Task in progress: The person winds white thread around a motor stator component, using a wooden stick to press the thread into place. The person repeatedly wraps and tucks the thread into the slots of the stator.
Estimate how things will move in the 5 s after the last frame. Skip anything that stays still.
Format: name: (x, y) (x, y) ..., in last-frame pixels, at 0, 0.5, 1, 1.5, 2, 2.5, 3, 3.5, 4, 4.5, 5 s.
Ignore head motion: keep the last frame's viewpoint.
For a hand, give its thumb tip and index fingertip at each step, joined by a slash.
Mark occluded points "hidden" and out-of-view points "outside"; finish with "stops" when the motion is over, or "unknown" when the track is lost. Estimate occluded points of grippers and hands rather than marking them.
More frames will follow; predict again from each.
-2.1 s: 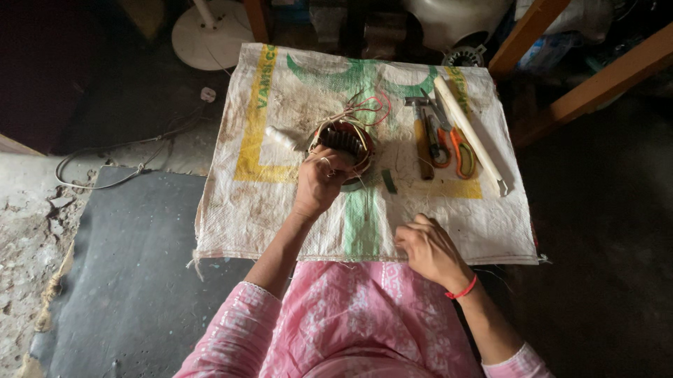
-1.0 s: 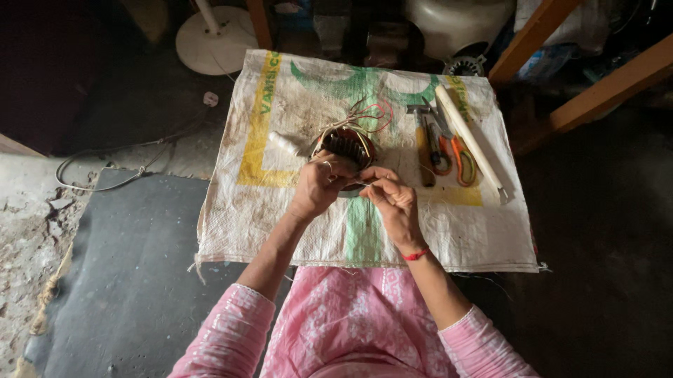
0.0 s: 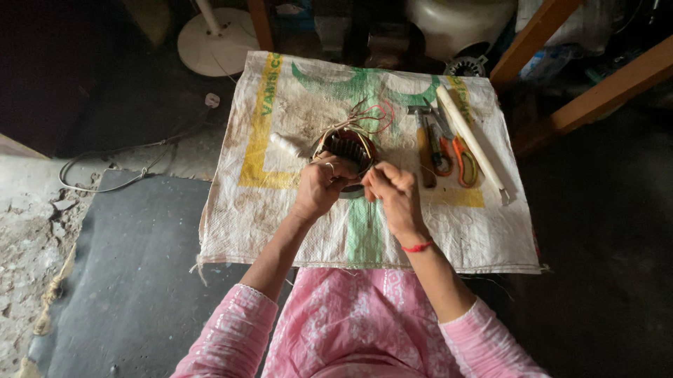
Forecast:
left hand: (349, 180)/(353, 173) (358, 185)/(358, 171) (349, 184)/(352, 175) (347, 185)/(354, 175) (352, 187)/(352, 177) (353, 188)/(349, 181) (346, 187)/(349, 179) (358, 188)/(351, 182) (358, 187)/(352, 177) (348, 188)/(349, 183) (348, 188)/(346, 187)
right hand: (372, 170)/(368, 186) (379, 160)/(372, 173) (367, 175)/(370, 179) (367, 190)/(375, 195) (369, 183)/(371, 188) (369, 179)/(375, 179) (364, 197)/(371, 203) (375, 180)/(379, 182) (367, 180)/(373, 180) (370, 194)/(367, 199) (382, 224)/(378, 225)

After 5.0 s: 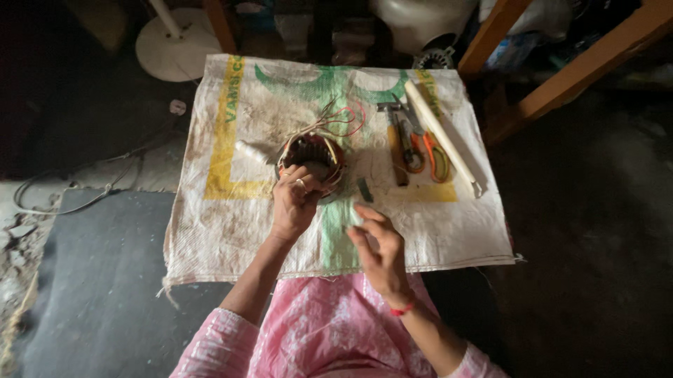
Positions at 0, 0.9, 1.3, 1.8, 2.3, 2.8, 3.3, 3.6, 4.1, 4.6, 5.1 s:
right hand: (359, 226)/(356, 226) (402, 173)/(410, 170) (404, 197)/(406, 198) (454, 223)/(459, 224) (427, 199)/(438, 191) (430, 223)/(432, 224) (458, 239)/(461, 238) (432, 207)/(435, 205) (423, 191)/(422, 195) (407, 175)/(417, 177) (470, 220)/(477, 216)

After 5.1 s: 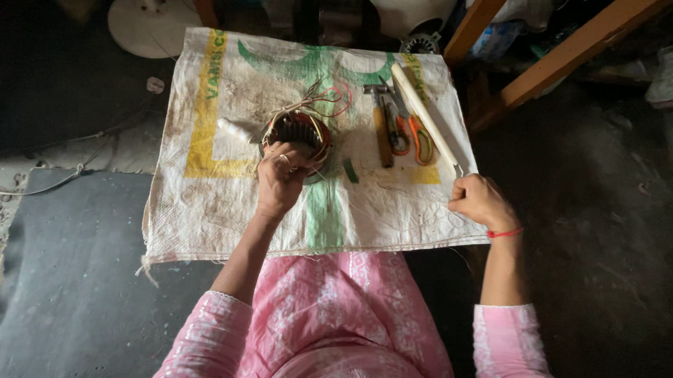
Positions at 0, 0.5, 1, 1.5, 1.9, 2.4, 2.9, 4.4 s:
small dark green strip: (350, 170) (350, 170) (350, 170) (339, 113) stops
right hand: (451, 205)/(457, 201) (407, 192)/(407, 189) (408, 192)/(407, 194) (373, 145)/(372, 145) (442, 184)/(442, 189) (372, 161)/(364, 154) (357, 190)/(358, 188) (353, 172)/(357, 175)

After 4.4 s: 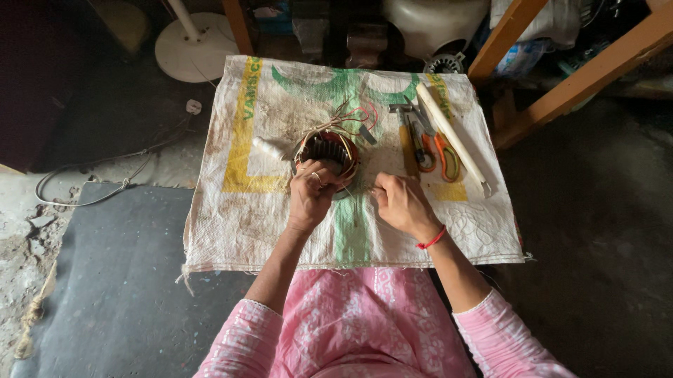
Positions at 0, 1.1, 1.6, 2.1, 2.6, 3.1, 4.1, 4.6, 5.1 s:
length of white thread: (363, 190) (353, 189) (351, 185) (355, 191) (353, 190) (351, 189) stops
right hand: (378, 188)/(381, 191) (363, 185)/(363, 183) (357, 181)/(363, 175) (366, 189)/(366, 185) (361, 185)/(361, 186) (362, 189)/(363, 189) (339, 164)/(338, 169) (348, 164)/(341, 162) (329, 155)/(325, 157)

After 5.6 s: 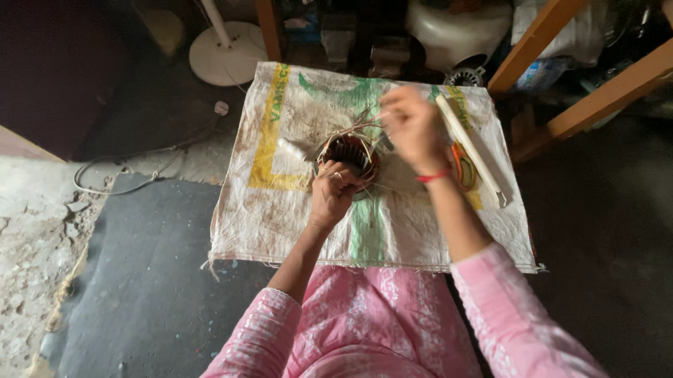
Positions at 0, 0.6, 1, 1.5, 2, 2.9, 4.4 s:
length of white thread: (376, 147) (378, 189) (372, 189) (372, 197) (379, 193) (513, 192) (382, 190)
right hand: (390, 107)/(386, 112) (397, 178)/(403, 175) (383, 186)/(387, 182) (382, 197)/(380, 194) (398, 214)/(384, 197) (669, 204)/(652, 194) (415, 181)/(416, 169)

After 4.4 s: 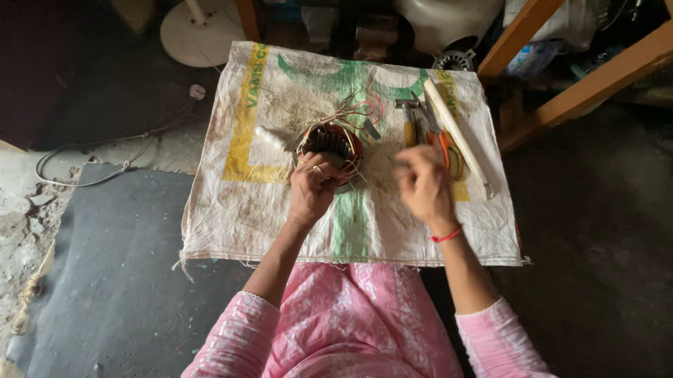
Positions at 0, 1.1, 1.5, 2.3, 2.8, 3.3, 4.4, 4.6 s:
length of white thread: (368, 180) (394, 169) (374, 171) (440, 172) (359, 167) (389, 183) (360, 172) (359, 173)
left hand: (343, 178)/(339, 176) (341, 175)/(339, 174) (342, 175)/(338, 174) (341, 176)/(340, 173) (341, 177)/(341, 174) (343, 184)/(344, 182) (343, 179)/(339, 170) (348, 182)/(348, 157)
right hand: (402, 170)/(403, 158) (437, 168)/(451, 150) (382, 190)/(387, 170) (516, 187)/(509, 189) (372, 184)/(385, 159) (437, 175)/(480, 146) (386, 144)/(379, 155) (372, 150)/(367, 161)

